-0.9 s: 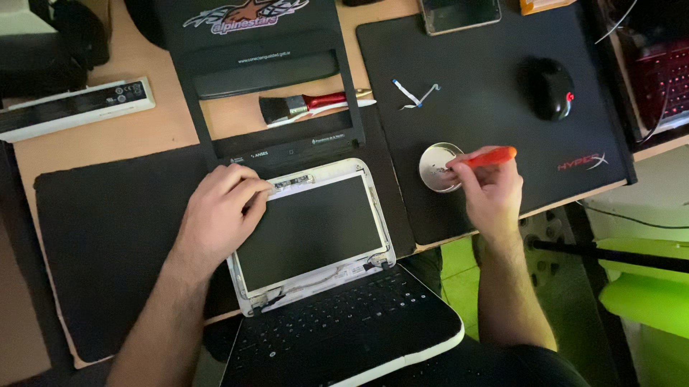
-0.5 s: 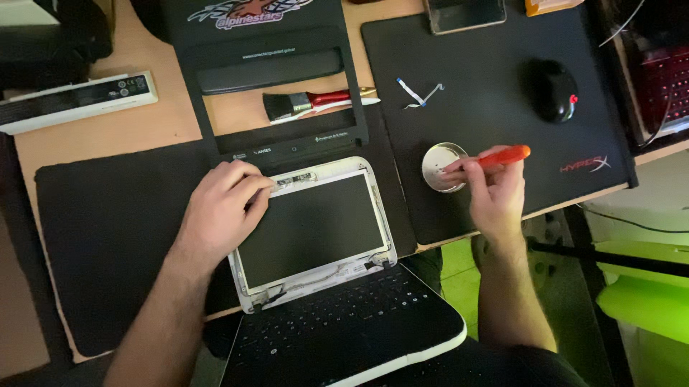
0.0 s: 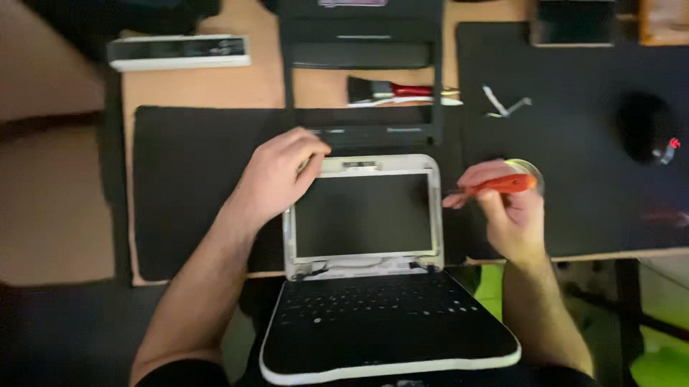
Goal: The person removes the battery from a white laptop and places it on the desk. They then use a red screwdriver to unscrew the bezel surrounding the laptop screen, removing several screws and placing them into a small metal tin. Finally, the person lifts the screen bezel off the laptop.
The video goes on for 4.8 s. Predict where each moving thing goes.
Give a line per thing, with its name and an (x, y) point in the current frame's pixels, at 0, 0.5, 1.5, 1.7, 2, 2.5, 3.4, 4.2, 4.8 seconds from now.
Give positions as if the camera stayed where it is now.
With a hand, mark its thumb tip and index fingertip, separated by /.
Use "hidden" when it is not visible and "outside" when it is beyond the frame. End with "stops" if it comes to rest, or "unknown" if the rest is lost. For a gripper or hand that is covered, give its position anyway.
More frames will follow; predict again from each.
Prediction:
red-orange screwdriver: (495, 186) (294, 151) (280, 166) (276, 168) (281, 166) (289, 164) (284, 160) (284, 168) (288, 158)
left hand: (322, 150)/(325, 157) (276, 177)/(285, 165) (282, 180)/(284, 172) (283, 177)/(283, 175) (286, 177)/(284, 173) (286, 179)/(286, 175) (283, 176)/(290, 171) stops
right hand: (481, 188)/(464, 186) (288, 171)/(285, 134) (275, 189)/(270, 153) (280, 165)/(262, 161) (283, 161)/(267, 162) (282, 179)/(275, 151) (276, 173)/(267, 154) (278, 180)/(273, 160) (286, 169)/(266, 136)

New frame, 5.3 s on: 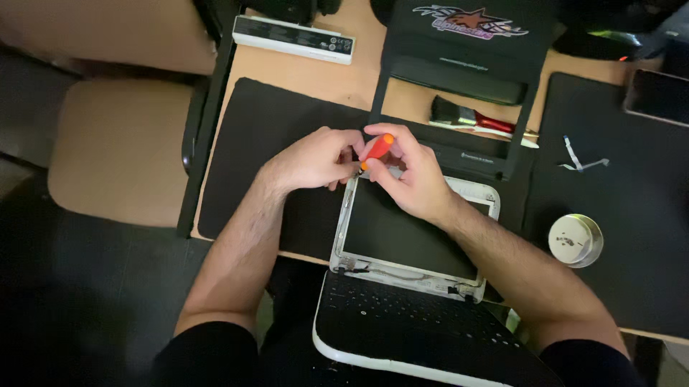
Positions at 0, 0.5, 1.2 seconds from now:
red-orange screwdriver: (376, 152) (591, 249) (613, 273)
left hand: (353, 168)/(362, 163) (379, 167)/(371, 172) (383, 169)/(380, 171)
right hand: (370, 162)/(366, 132) (576, 237)/(589, 234) (595, 257)/(613, 257)

